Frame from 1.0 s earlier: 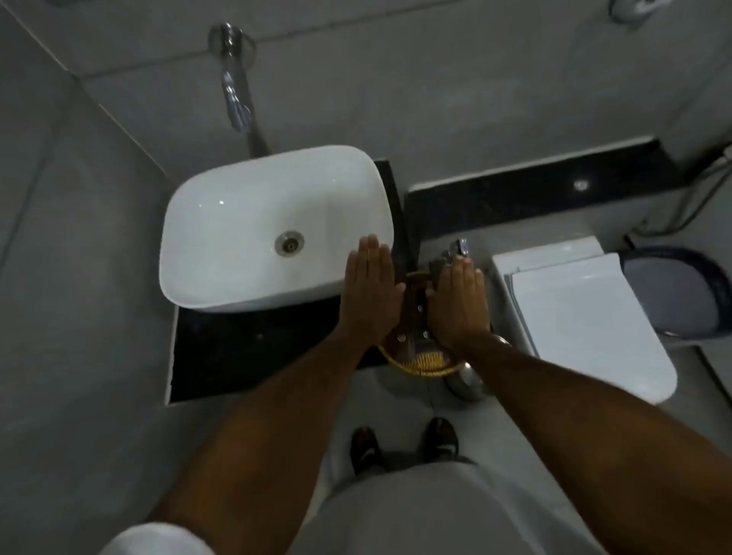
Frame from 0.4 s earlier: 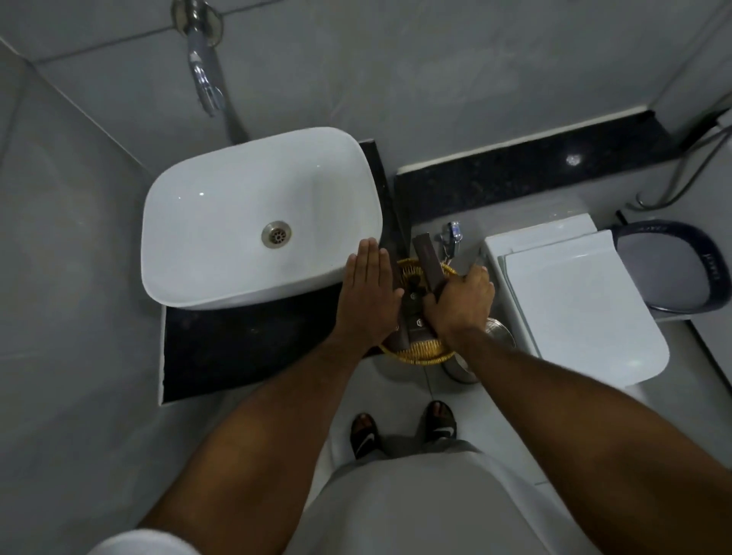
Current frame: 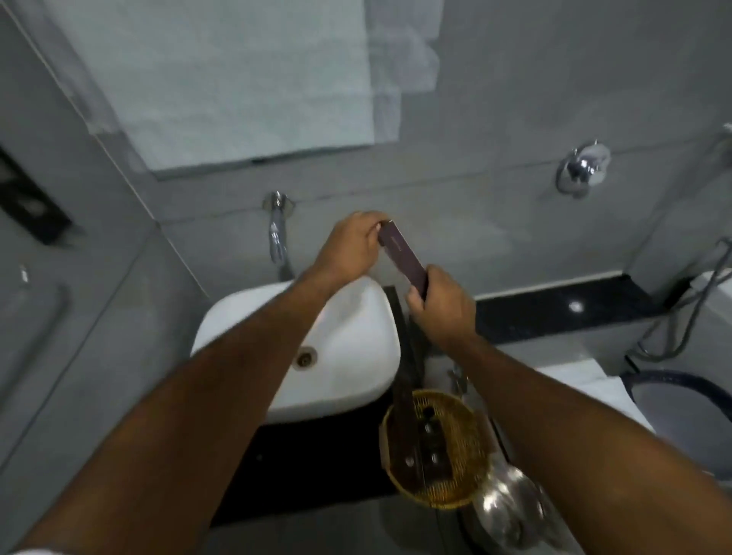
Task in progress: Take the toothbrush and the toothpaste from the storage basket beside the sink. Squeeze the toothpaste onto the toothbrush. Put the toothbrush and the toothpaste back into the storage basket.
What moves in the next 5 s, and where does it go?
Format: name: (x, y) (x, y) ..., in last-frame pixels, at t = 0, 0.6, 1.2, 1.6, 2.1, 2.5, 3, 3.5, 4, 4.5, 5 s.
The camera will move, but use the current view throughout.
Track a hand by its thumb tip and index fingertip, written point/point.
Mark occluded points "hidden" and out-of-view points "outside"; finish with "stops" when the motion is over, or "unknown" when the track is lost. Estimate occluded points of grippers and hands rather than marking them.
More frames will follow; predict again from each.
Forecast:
long brown cardboard box: (408, 262) (342, 169) (275, 161) (299, 139) (481, 259) (569, 441) (539, 512) hidden hidden hidden hidden
white toothbrush: hidden hidden (267, 231) (290, 229) (414, 290) (552, 425) (511, 490) (558, 445) (451, 424) (474, 411) (454, 424)
small blue and red toothpaste tube: hidden hidden (283, 227) (301, 244) (416, 332) (555, 443) (514, 505) (559, 469) (453, 438) (389, 427) (393, 429)
left hand: (373, 228)/(386, 225) (288, 155)/(297, 151) (264, 212)/(288, 212) (291, 234)/(323, 238) (417, 328)/(429, 334) (552, 448)/(561, 458) (511, 515)/(513, 516) (550, 465)/(554, 474) (443, 430)/(451, 430) (381, 435)/(386, 440) (392, 439)/(395, 438)
right hand: (412, 288)/(423, 287) (372, 187)/(377, 179) (298, 120)/(270, 116) (323, 89)/(292, 91) (482, 281)/(486, 277) (570, 439)/(570, 463) (540, 510)/(541, 521) (583, 468)/(578, 458) (465, 430)/(453, 427) (478, 421)/(473, 416) (451, 421)/(456, 425)

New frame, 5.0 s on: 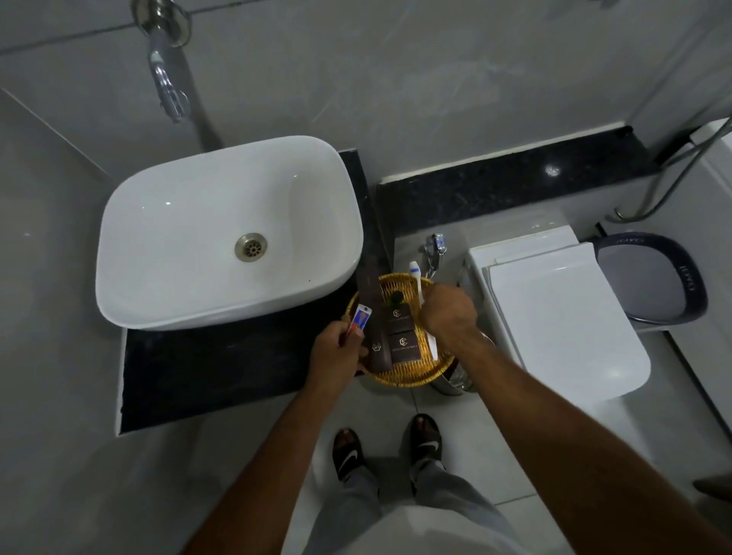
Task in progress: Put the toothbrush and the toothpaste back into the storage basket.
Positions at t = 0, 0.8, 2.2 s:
small blue and red toothpaste tube: (358, 320) (408, 320) (430, 325)
left hand: (357, 331)/(360, 329) (401, 322)/(405, 326) (378, 363)/(352, 317)
right hand: (422, 306)/(427, 309) (433, 317)/(427, 309) (432, 341)/(443, 339)

